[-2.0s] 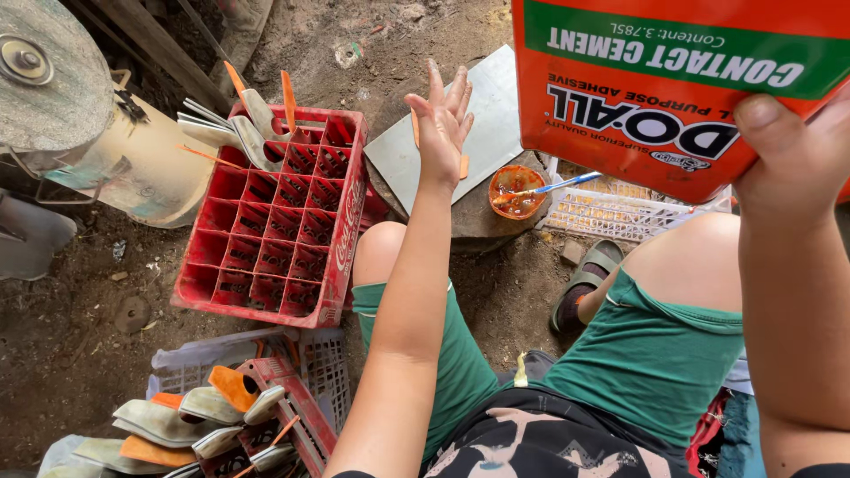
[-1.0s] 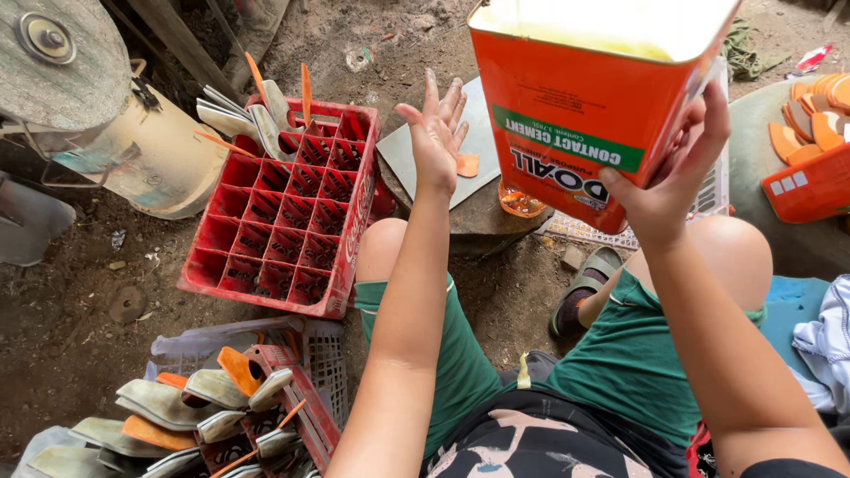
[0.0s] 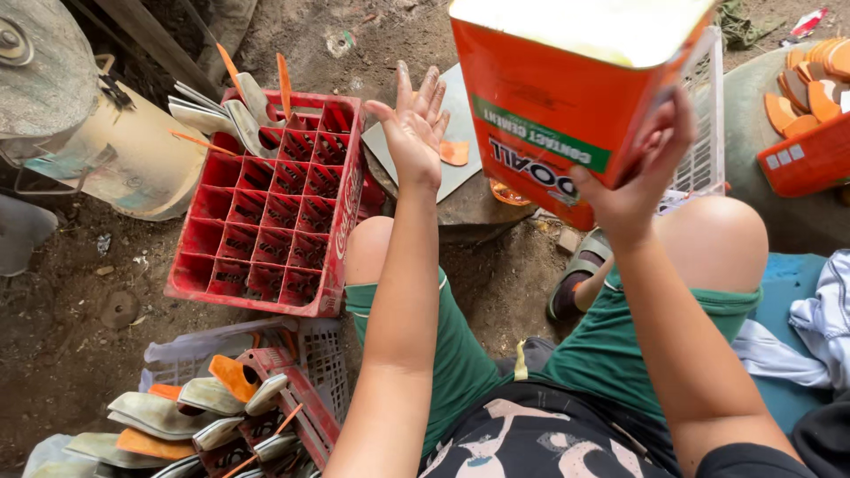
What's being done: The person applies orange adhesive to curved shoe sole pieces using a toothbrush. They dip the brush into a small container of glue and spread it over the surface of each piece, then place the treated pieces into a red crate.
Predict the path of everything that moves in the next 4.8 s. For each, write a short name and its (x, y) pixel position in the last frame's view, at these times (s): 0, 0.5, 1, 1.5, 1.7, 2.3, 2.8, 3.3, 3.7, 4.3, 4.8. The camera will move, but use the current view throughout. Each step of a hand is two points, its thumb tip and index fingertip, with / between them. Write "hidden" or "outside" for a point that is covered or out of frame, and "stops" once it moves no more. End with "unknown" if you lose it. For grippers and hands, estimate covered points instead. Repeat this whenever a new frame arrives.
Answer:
orange contact cement can: (571, 100) (583, 100) (574, 116) (567, 113) (622, 85) (581, 108) (580, 104) (586, 101) (559, 120) (646, 60) (625, 65)
left hand: (366, 106)/(402, 63) (361, 104)/(398, 61) (369, 112)/(403, 73) (368, 112)/(404, 74) (367, 111)/(403, 72) (365, 117)/(400, 84) (367, 118)/(400, 87) (369, 118)/(402, 87) (374, 118)/(406, 91) (381, 113)/(415, 82) (389, 111)/(421, 81)
right hand: (579, 164)/(687, 93) (591, 158)/(706, 87) (574, 170)/(671, 107) (574, 163)/(670, 98) (624, 127)/(752, 52) (574, 181)/(677, 120) (574, 162)/(674, 101) (579, 173)/(680, 113) (556, 180)/(640, 127) (739, 15)/outside (690, 69)/(754, 7)

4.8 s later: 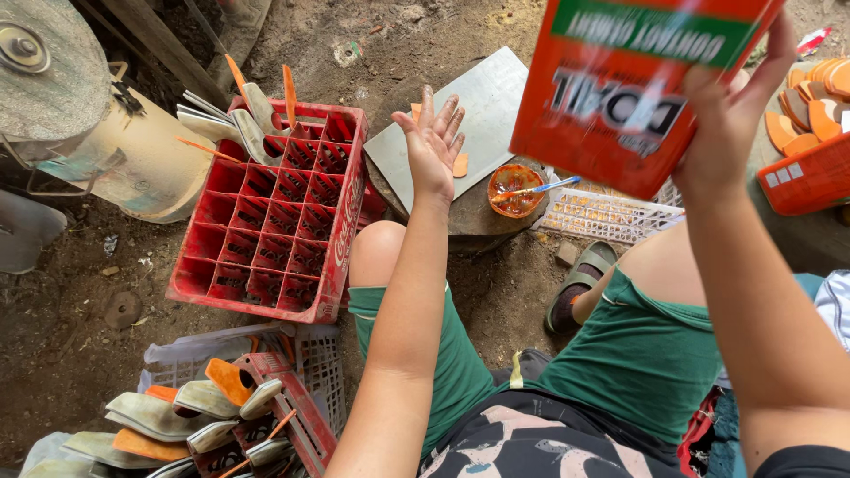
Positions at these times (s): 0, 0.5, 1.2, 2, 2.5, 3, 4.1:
orange contact cement can: (631, 80) (571, 99) (590, 97) (669, 101) (657, 99) (638, 101) (626, 104)
left hand: (395, 119)/(428, 90) (389, 94)/(431, 56) (440, 74)/(500, 61) (388, 101)/(443, 55) (393, 103)/(447, 57) stops
right hand: (695, 86)/(761, 26) (593, 172)/(688, 96) (585, 188)/(685, 132) (668, 194)/(840, 113) (658, 182)/(806, 103) (640, 183)/(785, 102) (623, 183)/(776, 102)

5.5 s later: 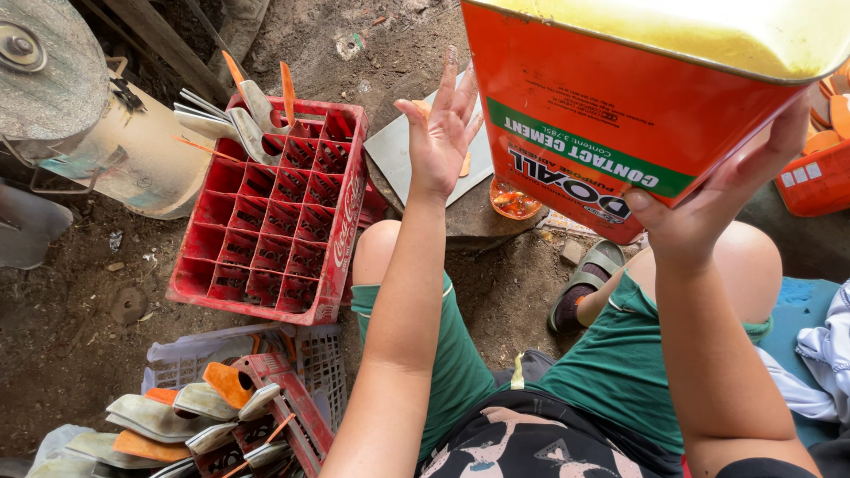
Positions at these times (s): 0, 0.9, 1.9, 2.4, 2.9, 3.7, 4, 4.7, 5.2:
orange contact cement can: hidden (588, 106) (672, 107) (657, 105) (611, 107) (604, 108) (605, 120) (587, 125) (654, 115)
left hand: (395, 104)/(452, 56) (414, 104)/(478, 66) (405, 103)/(462, 60) (400, 104)/(456, 59) (400, 105)/(455, 60) (413, 100)/(465, 61) (425, 100)/(490, 69) (433, 89)/(508, 81) (374, 99)/(437, 57)

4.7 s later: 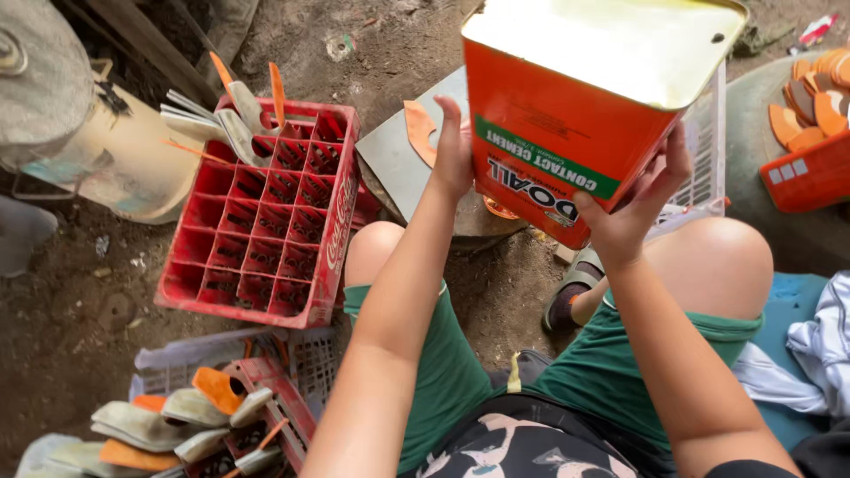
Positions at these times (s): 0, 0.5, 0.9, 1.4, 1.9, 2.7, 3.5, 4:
orange contact cement can: (584, 113) (651, 101) (677, 92) (627, 95) (659, 75) (678, 53) (673, 83) outside
left hand: (427, 78)/(504, 69) (368, 88)/(431, 45) (383, 84)/(429, 63) (386, 88)/(430, 69) (382, 93)/(425, 74) (379, 97)/(423, 76) (381, 103)/(424, 82) (375, 95)/(420, 80)
right hand: (583, 184)/(691, 123) (655, 170)/(787, 101) (713, 171)/(843, 82) (639, 156)/(760, 79) (624, 152)/(741, 74) (769, 64)/(843, 0) (766, 103)/(695, 55) outside

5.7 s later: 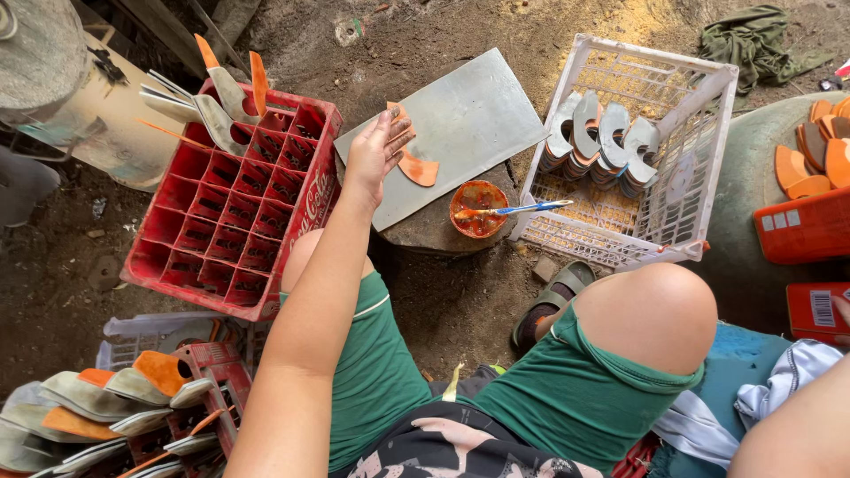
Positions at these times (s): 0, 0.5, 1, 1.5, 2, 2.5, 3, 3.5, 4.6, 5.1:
blue and white toothbrush: (513, 210) (513, 210) (513, 210) (500, 208) (496, 200) (501, 193) (513, 192) (550, 154) (566, 138) (532, 160)
curved orange sole piece: (410, 161) (410, 161) (410, 161) (410, 161) (410, 161) (410, 161) (410, 161) (410, 161) (389, 143) (396, 144)
left hand: (381, 110)/(395, 106) (435, 150)/(436, 141) (447, 164)/(445, 143) (442, 192)/(444, 176) (447, 194)/(456, 180) (456, 189)/(457, 183) (453, 196)/(455, 184) (447, 190)/(455, 179) (421, 163)/(390, 159) (417, 165)/(387, 154)

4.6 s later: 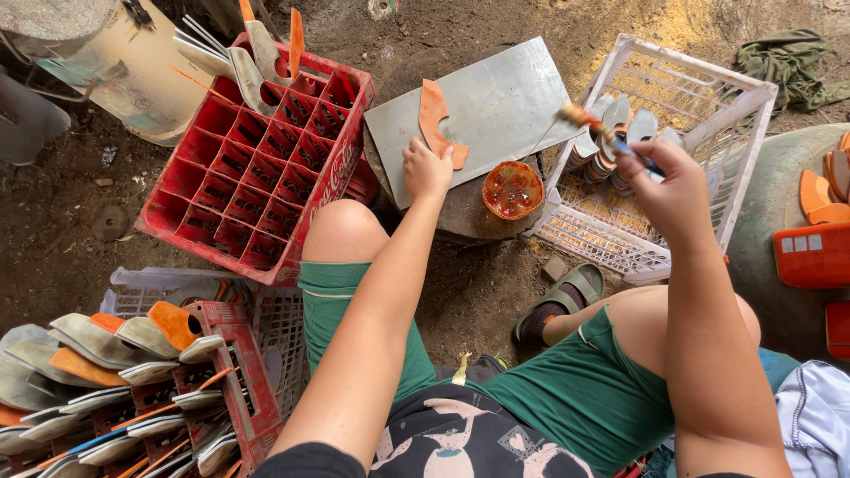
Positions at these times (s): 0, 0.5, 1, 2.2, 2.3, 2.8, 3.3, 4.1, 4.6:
blue and white toothbrush: (614, 139) (576, 158) (571, 162) (550, 157) (523, 178) (527, 174) (536, 175) (563, 156) (561, 155)
curved orange sole piece: (432, 123) (434, 127) (441, 74) (504, 152) (503, 150) (500, 150) (493, 140) (505, 153) (504, 152)
left hand: (453, 150)/(422, 143) (446, 153)/(416, 138) (433, 105)/(434, 96) (494, 175)/(494, 177) (495, 176)/(496, 175) (495, 167)/(496, 171) (488, 160)/(493, 159) (488, 172)/(495, 173) (486, 169)/(491, 171)
right hand: (618, 163)/(621, 155) (603, 177)/(611, 171) (594, 186)/(598, 179) (550, 186)/(554, 179) (546, 188)/(548, 182) (547, 184)/(554, 176) (548, 193)/(554, 184) (560, 183)/(566, 178) (567, 174)/(574, 170)

